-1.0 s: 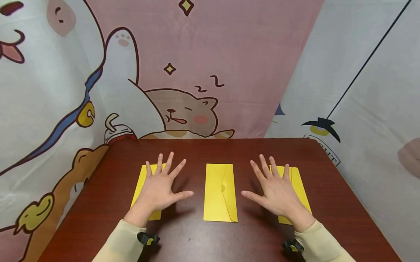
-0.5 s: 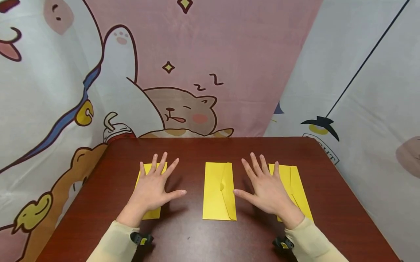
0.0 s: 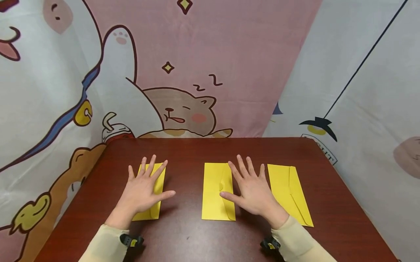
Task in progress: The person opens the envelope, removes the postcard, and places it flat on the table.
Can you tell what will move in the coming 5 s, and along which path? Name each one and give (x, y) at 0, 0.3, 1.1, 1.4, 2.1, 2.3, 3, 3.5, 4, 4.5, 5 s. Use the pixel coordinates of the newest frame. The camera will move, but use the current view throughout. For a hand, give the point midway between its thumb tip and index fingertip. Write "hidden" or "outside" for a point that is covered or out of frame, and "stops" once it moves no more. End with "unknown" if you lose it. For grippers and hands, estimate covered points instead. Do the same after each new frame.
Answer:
right hand: (230, 177) (226, 177) (213, 182) (210, 182) (198, 187) (194, 189) (183, 195) (171, 198) (162, 198) (153, 198) (157, 196)

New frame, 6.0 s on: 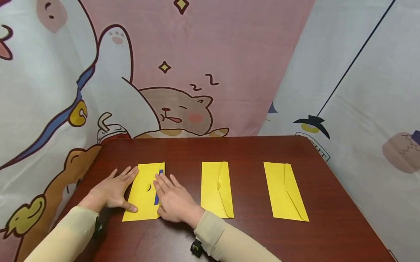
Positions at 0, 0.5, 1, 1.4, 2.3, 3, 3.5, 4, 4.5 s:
right hand: (161, 194) (168, 194) (169, 196) unknown

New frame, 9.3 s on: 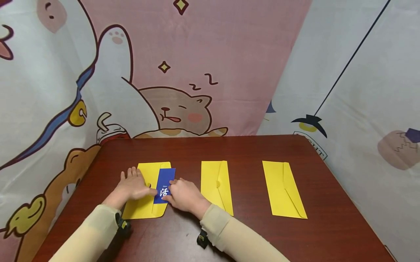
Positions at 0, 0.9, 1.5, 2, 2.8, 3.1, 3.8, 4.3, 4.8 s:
blue postcard with white characters: (164, 186) (164, 185) (164, 185) (165, 185) (174, 181) (179, 180) (187, 181) (181, 185) (181, 186)
right hand: (172, 195) (174, 183) (174, 185) (177, 185) (189, 180) (196, 177) (203, 179) (197, 186) (199, 187)

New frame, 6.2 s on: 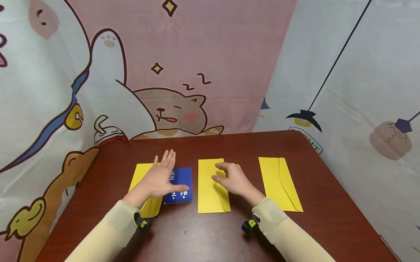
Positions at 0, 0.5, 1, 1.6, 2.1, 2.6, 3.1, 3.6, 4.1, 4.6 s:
left hand: (186, 170) (205, 178) (209, 181) (211, 182) (210, 185) (209, 186) unknown
right hand: (218, 171) (223, 177) (221, 180) (220, 181) (220, 182) (219, 183) (220, 183) (224, 179) (229, 177) (233, 177)

